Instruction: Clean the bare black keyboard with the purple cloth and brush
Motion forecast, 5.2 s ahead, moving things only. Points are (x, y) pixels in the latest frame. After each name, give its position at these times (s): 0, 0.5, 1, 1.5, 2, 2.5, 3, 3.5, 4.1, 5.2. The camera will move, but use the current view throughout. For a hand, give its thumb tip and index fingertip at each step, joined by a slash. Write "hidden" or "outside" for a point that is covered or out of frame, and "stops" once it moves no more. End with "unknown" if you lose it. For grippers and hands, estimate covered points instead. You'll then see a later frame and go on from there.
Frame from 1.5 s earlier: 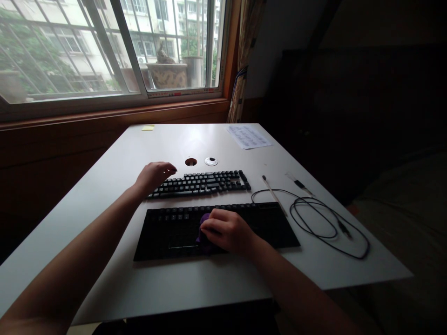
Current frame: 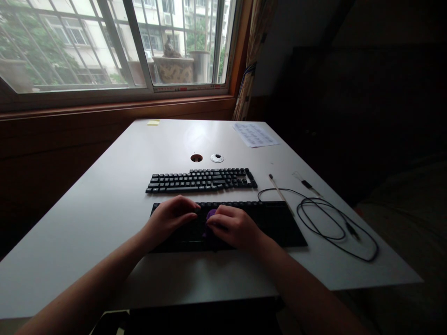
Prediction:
black keycap: (198, 211) (196, 211) hidden hidden hidden hidden hidden hidden hidden (208, 218)
left hand: (197, 216)/(196, 210) (195, 214)/(197, 207) (198, 215)/(199, 211) (198, 215)/(200, 211) (195, 214)/(200, 211) (195, 212)/(198, 210) (195, 212)/(198, 210) (198, 214)/(199, 213) (195, 214)/(199, 211) (202, 223)/(205, 218)

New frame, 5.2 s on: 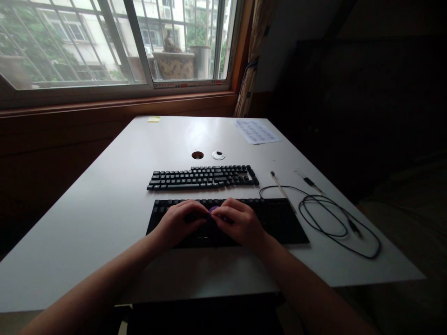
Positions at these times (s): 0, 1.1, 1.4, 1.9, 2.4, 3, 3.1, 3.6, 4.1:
black keycap: (210, 215) (208, 215) (207, 214) (207, 213) (207, 216) (205, 213) (204, 213) (207, 218) (194, 205)
left hand: (203, 220)/(207, 215) (204, 217)/(204, 215) (205, 218)/(204, 214) (206, 219)/(205, 213) (206, 222)/(205, 216) (204, 219)/(203, 213) (203, 218)/(202, 212) (205, 222)/(206, 218) (192, 208)/(194, 204)

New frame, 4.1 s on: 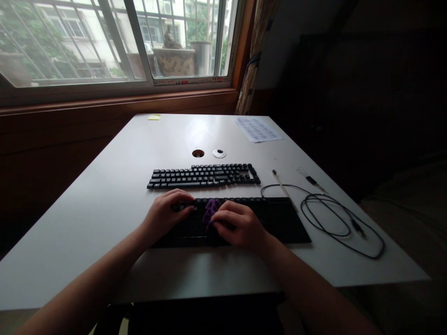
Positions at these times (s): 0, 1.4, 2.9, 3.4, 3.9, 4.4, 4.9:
purple cloth: (211, 210) (236, 209) (232, 210) stops
left hand: (192, 206)/(193, 203) (197, 210)/(200, 207) (189, 209)/(203, 209) (189, 209)/(203, 211) (184, 208)/(203, 209) (183, 207)/(201, 208) (182, 206)/(197, 209)
right hand: (216, 224)/(211, 222) (248, 201)/(250, 202) (242, 204)/(242, 202) stops

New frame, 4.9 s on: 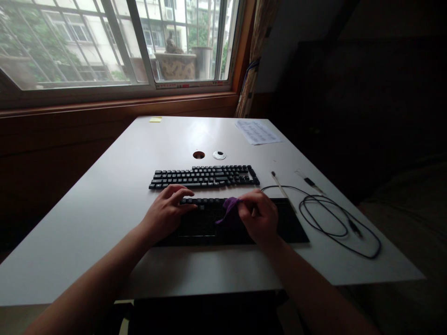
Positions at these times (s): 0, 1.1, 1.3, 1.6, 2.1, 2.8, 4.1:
left hand: (183, 205)/(198, 209) (189, 209)/(205, 208) (188, 210)/(204, 212) (187, 213)/(206, 210) (197, 214)/(207, 212) (189, 186)/(192, 178) (192, 172)/(194, 168)
right hand: (240, 203)/(240, 203) (238, 205)/(238, 204) (238, 204)/(237, 204) (238, 204)/(237, 203) (238, 205)/(237, 203) (236, 206)/(235, 205) (232, 208)/(231, 208)

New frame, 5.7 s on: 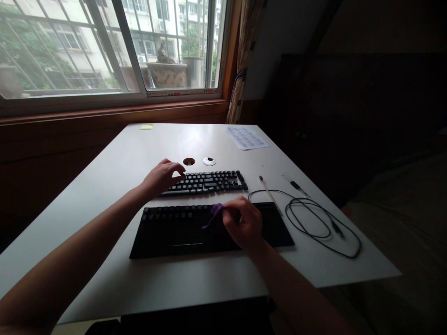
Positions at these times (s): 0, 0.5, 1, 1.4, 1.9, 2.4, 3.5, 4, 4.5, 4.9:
purple cloth: (216, 215) (222, 213) (220, 214) (219, 215) (215, 215) (205, 211) (205, 216) (205, 216) (205, 216) (215, 212)
black keycap: (183, 175) (197, 212) (196, 212) (196, 211) (196, 210) (200, 216) (197, 212) (198, 214) (195, 209) (196, 214)
left hand: (184, 178)/(184, 175) (196, 216)/(196, 212) (196, 218)/(197, 213) (197, 218)/(199, 215) (193, 212)/(194, 209) (199, 222)/(196, 214) (195, 217)/(185, 218) (197, 219)/(192, 214) (194, 215)/(191, 209) (194, 216)/(194, 213)
right hand: (225, 210)/(225, 210) (231, 207)/(230, 206) (229, 209)/(228, 208) (227, 209)/(227, 210) (223, 207)/(222, 207) (212, 214)/(208, 212) (209, 221)/(207, 220) (212, 218)/(210, 216) (212, 217)/(209, 216) (223, 208)/(223, 206)

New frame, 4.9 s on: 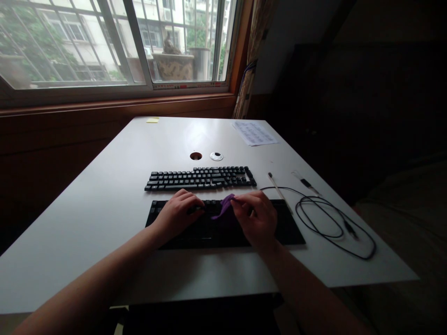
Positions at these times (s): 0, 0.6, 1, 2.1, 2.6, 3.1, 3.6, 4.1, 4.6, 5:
left hand: (202, 210)/(202, 208) (204, 210)/(206, 213) (204, 216)/(207, 213) (202, 219)/(211, 213) (201, 219)/(209, 216) (200, 215)/(211, 211) stops

